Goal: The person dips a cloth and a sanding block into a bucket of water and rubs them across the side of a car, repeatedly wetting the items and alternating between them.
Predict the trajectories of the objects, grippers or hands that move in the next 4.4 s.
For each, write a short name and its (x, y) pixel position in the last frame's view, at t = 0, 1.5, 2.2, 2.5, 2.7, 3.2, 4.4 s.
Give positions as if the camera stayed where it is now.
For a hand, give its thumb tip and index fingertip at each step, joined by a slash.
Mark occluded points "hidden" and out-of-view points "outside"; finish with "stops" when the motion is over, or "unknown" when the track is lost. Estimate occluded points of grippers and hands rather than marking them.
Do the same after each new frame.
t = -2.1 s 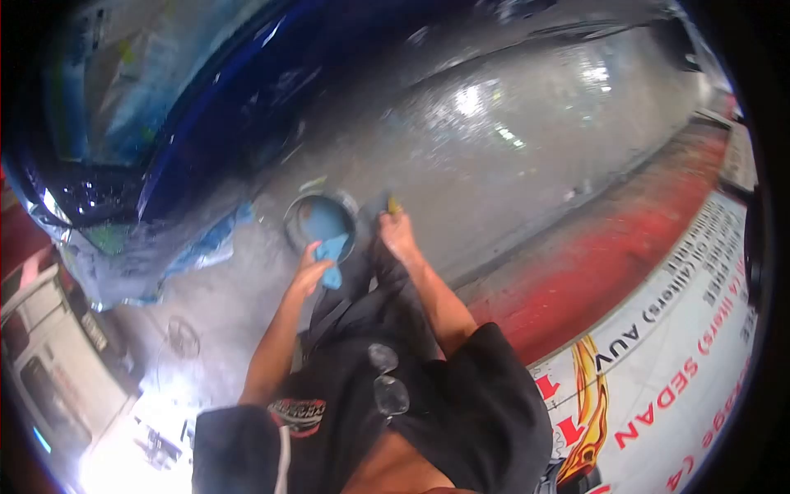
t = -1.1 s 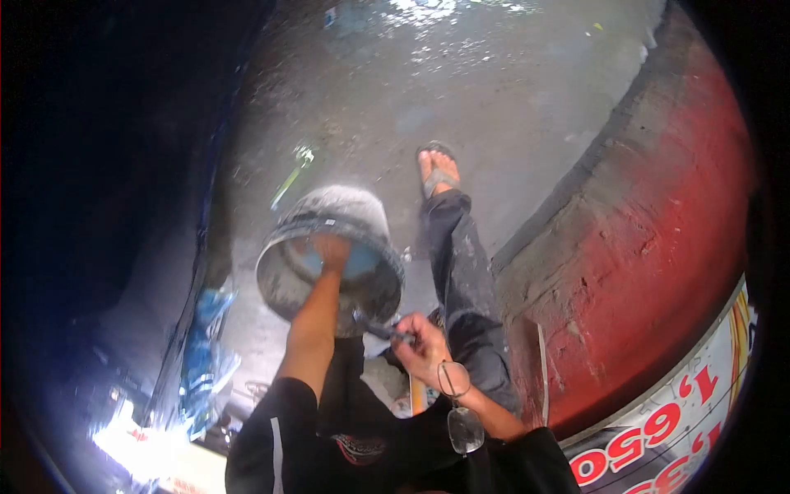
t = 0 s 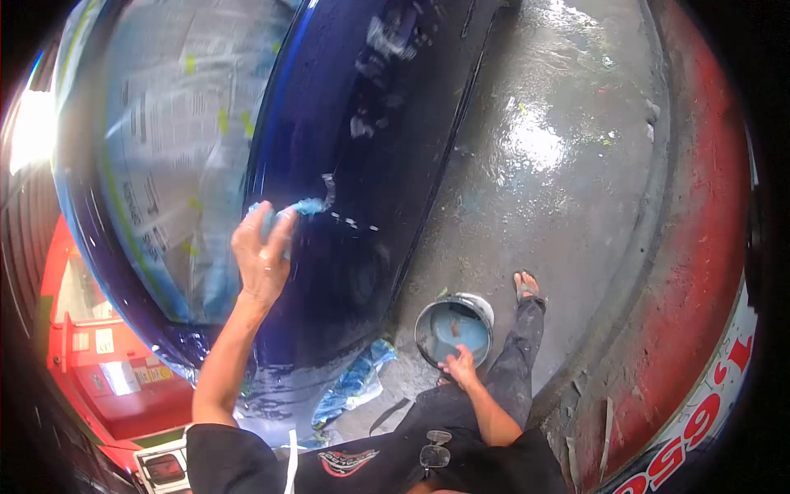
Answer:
light blue cloth: (281, 217) (295, 264) (334, 131) (364, 143) (341, 302) (372, 140) (414, 99)
yellow sanding block wrapped in grey sandpaper: (448, 353) (462, 321) (454, 345) (448, 353) (442, 354) (456, 341) (487, 309)
left hand: (283, 243)/(290, 215) (297, 293)/(316, 276) (328, 163)/(350, 138) (375, 173)/(387, 158) (337, 327)/(348, 315) (370, 170)/(385, 154) (415, 121)/(424, 111)
right hand: (448, 357)/(454, 346) (465, 329)/(469, 322) (454, 352)/(455, 343) (454, 358)/(455, 347) (450, 357)/(450, 346) (463, 341)/(463, 332) (493, 316)/(491, 311)

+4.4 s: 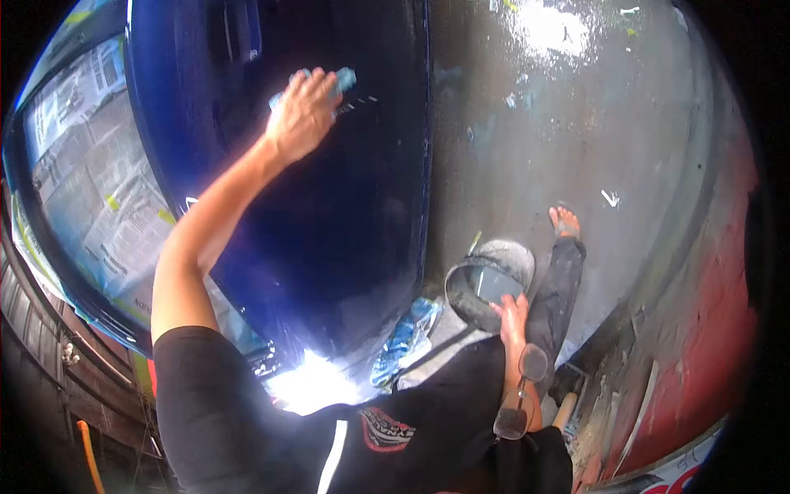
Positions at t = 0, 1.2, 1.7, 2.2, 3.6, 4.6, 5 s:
light blue cloth: (316, 89) outside (397, 53) (402, 196) (420, 213) (422, 285) (473, 301)
yellow sanding block wrapped in grey sandpaper: (499, 288) (506, 281) (515, 280) (505, 282) (513, 293) (511, 313) (506, 322)
left hand: (329, 116)/(338, 95) outside (406, 75)/(407, 62) (416, 205)/(417, 191) (434, 222)/(434, 211) (432, 289)/(432, 284) (477, 305)/(475, 295)
right hand: (504, 297)/(505, 287) (511, 290)/(511, 279) (518, 289)/(519, 280) (508, 292)/(509, 283) (516, 300)/(517, 291) (517, 319)/(516, 313) (510, 325)/(510, 324)

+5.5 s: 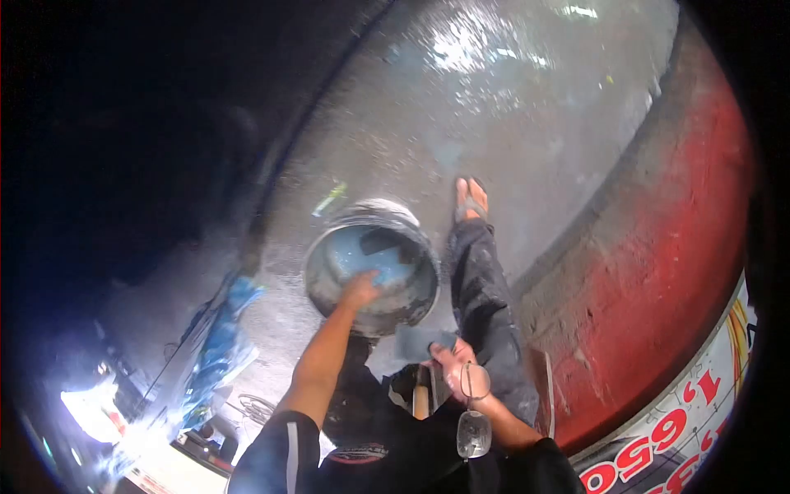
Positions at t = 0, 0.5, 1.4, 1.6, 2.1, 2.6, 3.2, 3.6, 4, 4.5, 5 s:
light blue cloth: (378, 272) outside hidden hidden (98, 482) (101, 487) (102, 483) stops
yellow sanding block wrapped in grey sandpaper: (426, 345) (365, 468) outside outside hidden hidden hidden hidden hidden hidden hidden
left hand: (382, 289)/(375, 272) outside unknown
right hand: (434, 344)/(427, 340) (371, 478)/(367, 453) outside outside unknown

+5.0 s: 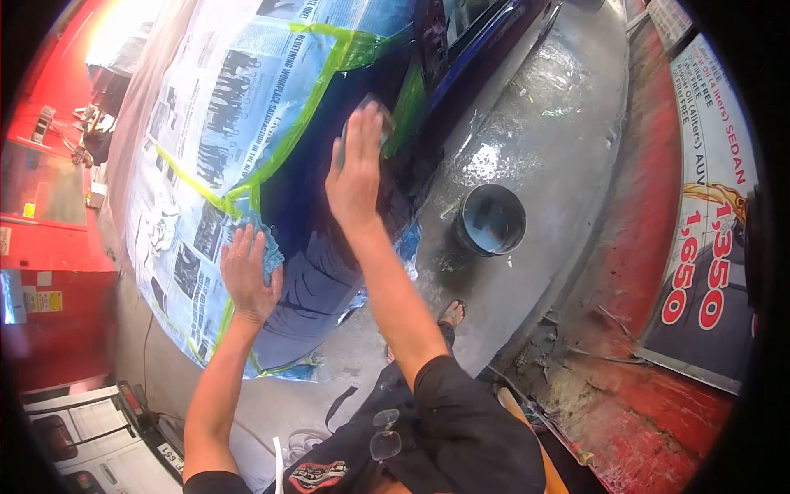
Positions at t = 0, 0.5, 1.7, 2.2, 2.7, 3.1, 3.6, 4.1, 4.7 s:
yellow sanding block wrapped in grey sandpaper: (369, 125) (393, 76) (387, 175) (409, 102) (375, 120) (366, 126) (366, 128) (411, 61) (339, 190)
right hand: (345, 130)/(364, 101) (364, 77)/(391, 57) (362, 175)/(382, 152) (370, 122)/(392, 98) (346, 132)/(367, 102) (342, 138)/(358, 107) (349, 130)/(368, 100) (387, 66)/(406, 46) (321, 206)/(323, 175)

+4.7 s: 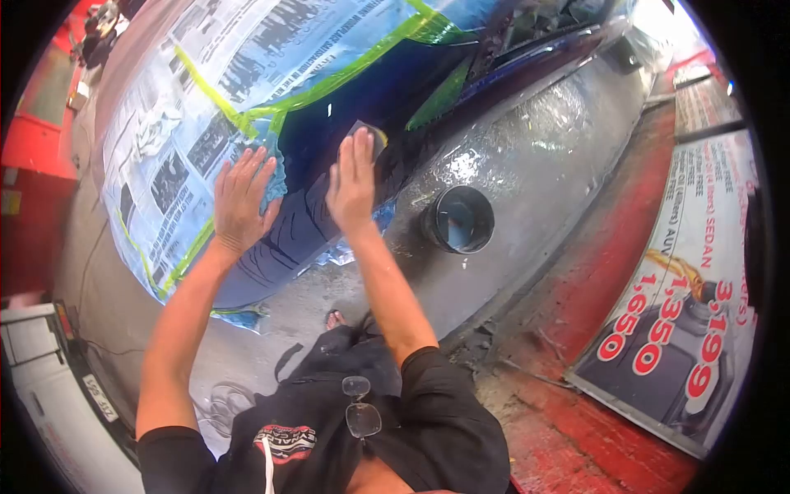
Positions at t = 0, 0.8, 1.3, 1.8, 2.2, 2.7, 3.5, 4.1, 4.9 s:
light blue cloth: (265, 170) (261, 166) (260, 166) (259, 164) (258, 164) (248, 164) stops
yellow sanding block wrapped in grey sandpaper: (365, 142) (393, 89) (382, 86) (381, 86) (403, 65) (380, 87) (346, 104) (342, 105) (377, 93)
left hand: (271, 196)/(272, 158) (268, 198)/(266, 161) (267, 195)/(263, 160) (267, 197)/(263, 162) (268, 195)/(263, 161) (257, 188)/(246, 155) (251, 181)/(235, 151) stops
right hand: (342, 151)/(357, 123) (364, 113)/(373, 80) (337, 107)/(361, 72) (339, 108)/(367, 68) (359, 82)/(391, 49) (350, 99)/(381, 63) (322, 147)/(312, 119) (331, 137)/(326, 106) (317, 134)/(337, 91)

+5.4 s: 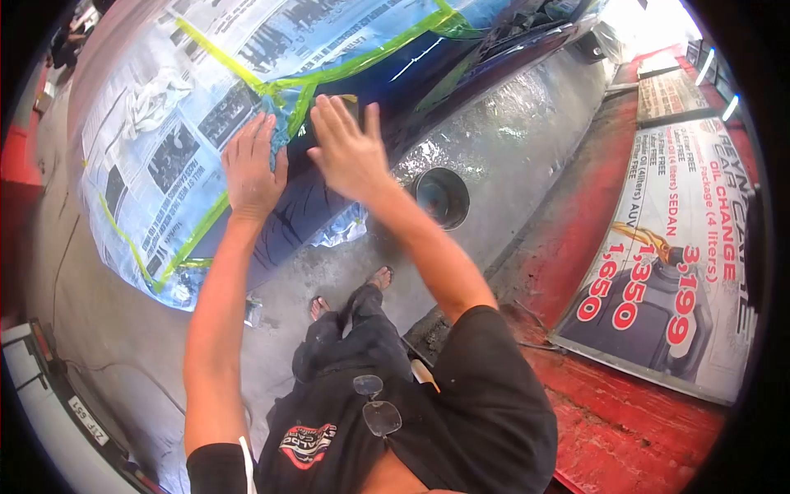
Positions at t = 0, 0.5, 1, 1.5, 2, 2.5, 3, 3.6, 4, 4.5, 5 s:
yellow sanding block wrapped in grey sandpaper: (338, 112) (432, 56) (426, 73) (451, 64) (409, 67) (347, 101) (331, 103) (426, 68) (436, 61) (405, 104) (374, 159)
right hand: (321, 139)/(333, 97) (386, 75)/(411, 46) (393, 73)/(426, 51) (419, 63)/(435, 42) (367, 92)/(378, 66) (329, 135)/(333, 100) (307, 139)/(310, 101) (377, 93)/(399, 64) (399, 72)/(424, 54) (369, 97)/(410, 81) (349, 155)/(380, 135)

